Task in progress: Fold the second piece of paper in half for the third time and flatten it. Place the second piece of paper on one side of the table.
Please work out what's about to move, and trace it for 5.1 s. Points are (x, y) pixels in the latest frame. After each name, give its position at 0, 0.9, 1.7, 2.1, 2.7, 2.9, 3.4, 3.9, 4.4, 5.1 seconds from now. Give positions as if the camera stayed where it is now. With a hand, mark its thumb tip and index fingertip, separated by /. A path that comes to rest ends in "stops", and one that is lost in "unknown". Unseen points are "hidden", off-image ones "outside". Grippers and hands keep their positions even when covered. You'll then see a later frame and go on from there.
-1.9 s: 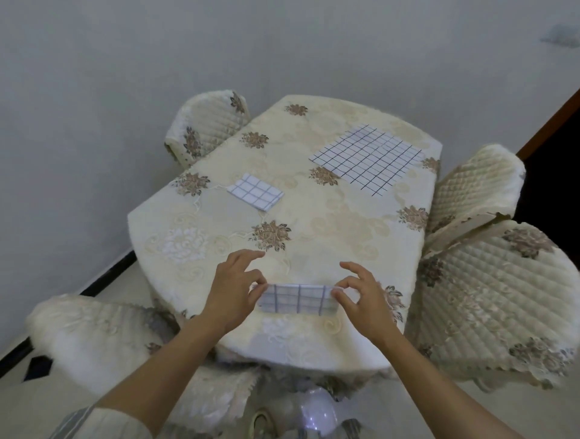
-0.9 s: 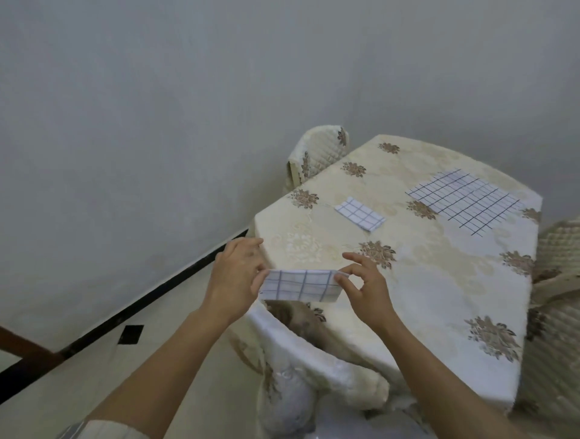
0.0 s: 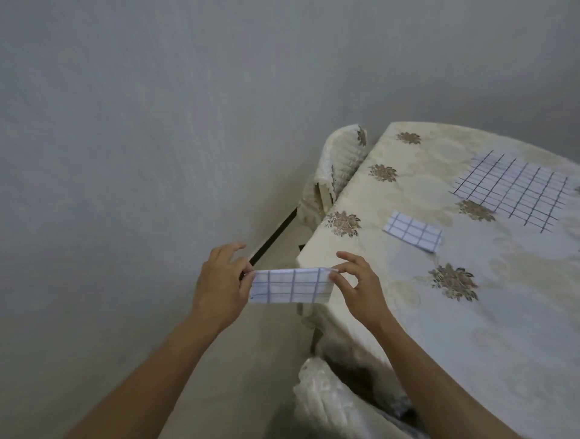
small folded grid paper: (291, 286) (297, 207) (345, 172) (374, 167) (415, 188) (418, 197) stops
left hand: (250, 276)/(250, 280) (271, 188)/(268, 188) (330, 149)/(328, 150) (360, 145)/(357, 144) (400, 166)/(397, 164) (406, 173)/(404, 171) (406, 176)/(405, 175) (405, 155)/(406, 153) (409, 127)/(413, 125) (405, 106)/(408, 104)
right hand: (333, 272)/(330, 274) (331, 204)/(329, 204) (374, 172)/(371, 172) (402, 165)/(401, 165) (449, 184)/(447, 185) (451, 196)/(449, 197) (450, 194)/(449, 197) (451, 182)/(457, 185) (422, 155)/(434, 158) (408, 121)/(419, 124)

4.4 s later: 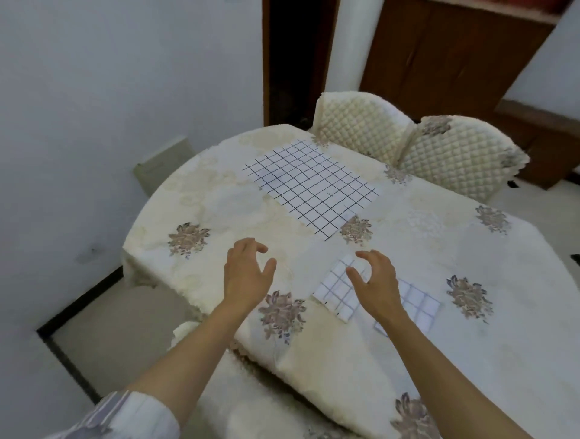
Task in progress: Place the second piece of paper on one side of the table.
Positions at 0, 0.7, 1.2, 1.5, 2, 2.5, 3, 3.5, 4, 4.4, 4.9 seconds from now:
left hand: (271, 257)/(265, 250) (189, 236)/(185, 228) (133, 184)/(133, 178) (135, 166)/(136, 158) (154, 127)/(159, 121) (174, 109)/(180, 105) (229, 109)/(234, 106) (269, 135)/(277, 136) (273, 142)/(285, 147) (276, 141)/(285, 148) (283, 143)/(283, 144)
right hand: (349, 268)/(356, 254) (250, 251)/(263, 238) (172, 205)/(191, 192) (184, 172)/(200, 165) (195, 141)/(209, 139) (194, 129)/(209, 130) (241, 137)/(254, 143) (251, 157)/(258, 167) (249, 149)/(255, 160) (254, 153)/(258, 165) (254, 157)/(257, 165)

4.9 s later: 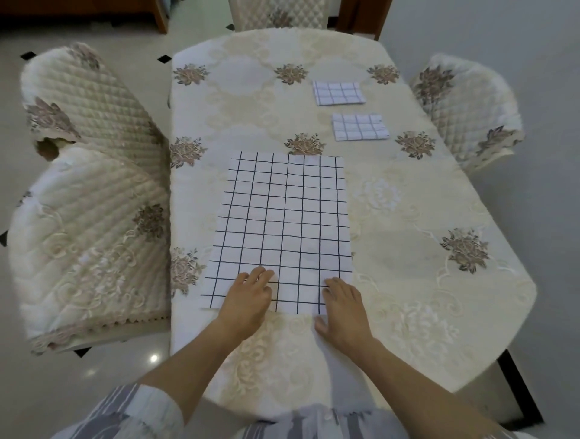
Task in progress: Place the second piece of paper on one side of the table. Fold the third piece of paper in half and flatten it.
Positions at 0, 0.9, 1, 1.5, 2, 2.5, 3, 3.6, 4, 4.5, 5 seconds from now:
black-lined grid paper sheet: (282, 230) (289, 228) (294, 233) (291, 248) (300, 280) (296, 260) (296, 247) (291, 247) stops
left hand: (250, 315)/(256, 307) (236, 303)/(239, 296) (235, 307)/(237, 303) (220, 334)/(221, 338) (238, 386)/(241, 387) (226, 288)/(224, 288) (224, 226)/(222, 224) (235, 224)/(229, 210) (270, 250)/(266, 230) (275, 281)/(267, 244) (250, 293)/(242, 255)
right hand: (318, 321)/(326, 301) (347, 300)/(347, 300) (355, 306)/(354, 306) (373, 323)/(371, 322) (394, 353)/(392, 353) (374, 265)/(378, 265) (366, 218)/(368, 217) (342, 211)/(347, 191) (297, 246)/(301, 217) (305, 266)/(307, 226) (347, 268)/(357, 230)

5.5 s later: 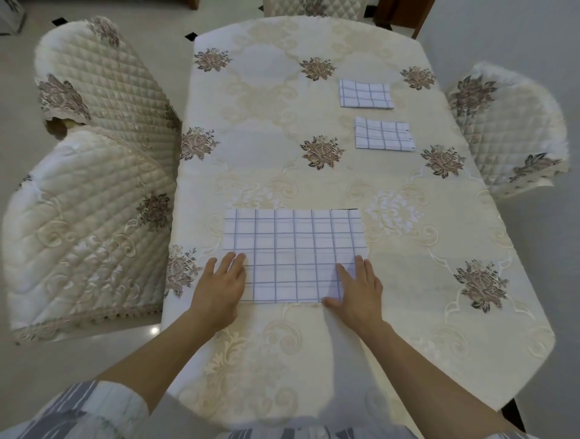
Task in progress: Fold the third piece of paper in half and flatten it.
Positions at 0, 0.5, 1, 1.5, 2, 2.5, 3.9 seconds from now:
black-lined grid paper sheet: (295, 255) (296, 260) (321, 277) (365, 310) (367, 319) (364, 303) (364, 285)
left hand: (221, 311)/(230, 281) (243, 301)/(242, 299) (324, 344)/(323, 337) (298, 373)/(302, 361) (316, 372)/(319, 369) (315, 340)/(315, 340) (324, 296)/(314, 303)
right hand: (323, 295)/(341, 262) (311, 304)/(329, 260) (327, 334)/(324, 328) (392, 365)/(392, 365) (401, 380)/(403, 357) (396, 359)/(397, 341) (400, 325)/(402, 335)

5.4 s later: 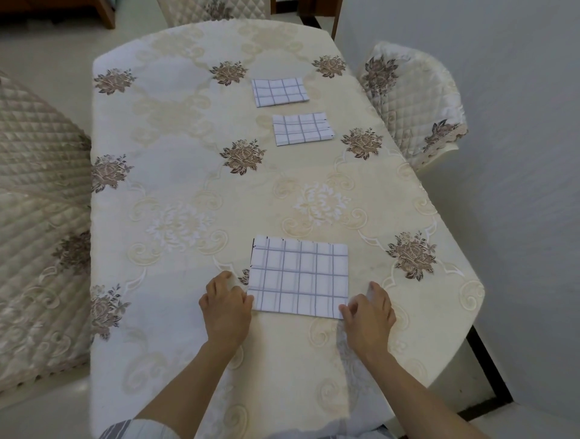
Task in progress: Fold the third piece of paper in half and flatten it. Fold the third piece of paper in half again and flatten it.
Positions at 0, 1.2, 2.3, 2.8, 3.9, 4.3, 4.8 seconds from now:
black-lined grid paper sheet: (299, 277) (299, 276) (300, 276) (299, 276) (299, 275) (299, 274) (279, 291)
left hand: (246, 297)/(243, 308) (254, 314)/(251, 288) (302, 305)/(293, 269) (267, 306)/(260, 268) (302, 321)/(312, 300) (307, 327)/(313, 311) (269, 331)/(267, 334)
right hand: (343, 307)/(349, 312) (323, 308)/(343, 266) (330, 313)/(349, 249) (336, 316)/(353, 252) (335, 321)/(345, 266) (332, 324)/(346, 266) (325, 315)/(323, 288)

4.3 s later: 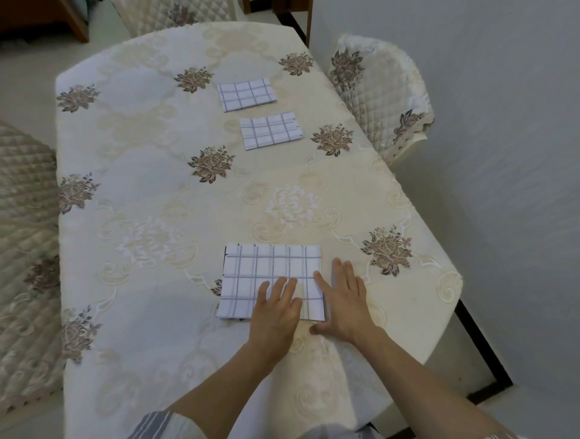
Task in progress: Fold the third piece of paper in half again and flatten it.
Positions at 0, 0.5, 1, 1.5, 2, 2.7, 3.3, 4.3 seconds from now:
black-lined grid paper sheet: (272, 280) (250, 300) (229, 326) (232, 330) (231, 324) (222, 307) stops
left hand: (282, 333)/(287, 316) (240, 341)/(238, 345) (203, 372)/(202, 363) (199, 363)/(200, 361) (194, 363)/(200, 361) (193, 350)/(195, 355) (192, 337)/(192, 352) (202, 339)/(176, 296)
right hand: (308, 328)/(319, 268) (300, 320)/(296, 292) (283, 341)/(278, 340) (284, 350)/(265, 318) (278, 354)/(263, 311) (263, 308)/(270, 310) (259, 299)/(266, 305) (202, 338)/(195, 290)

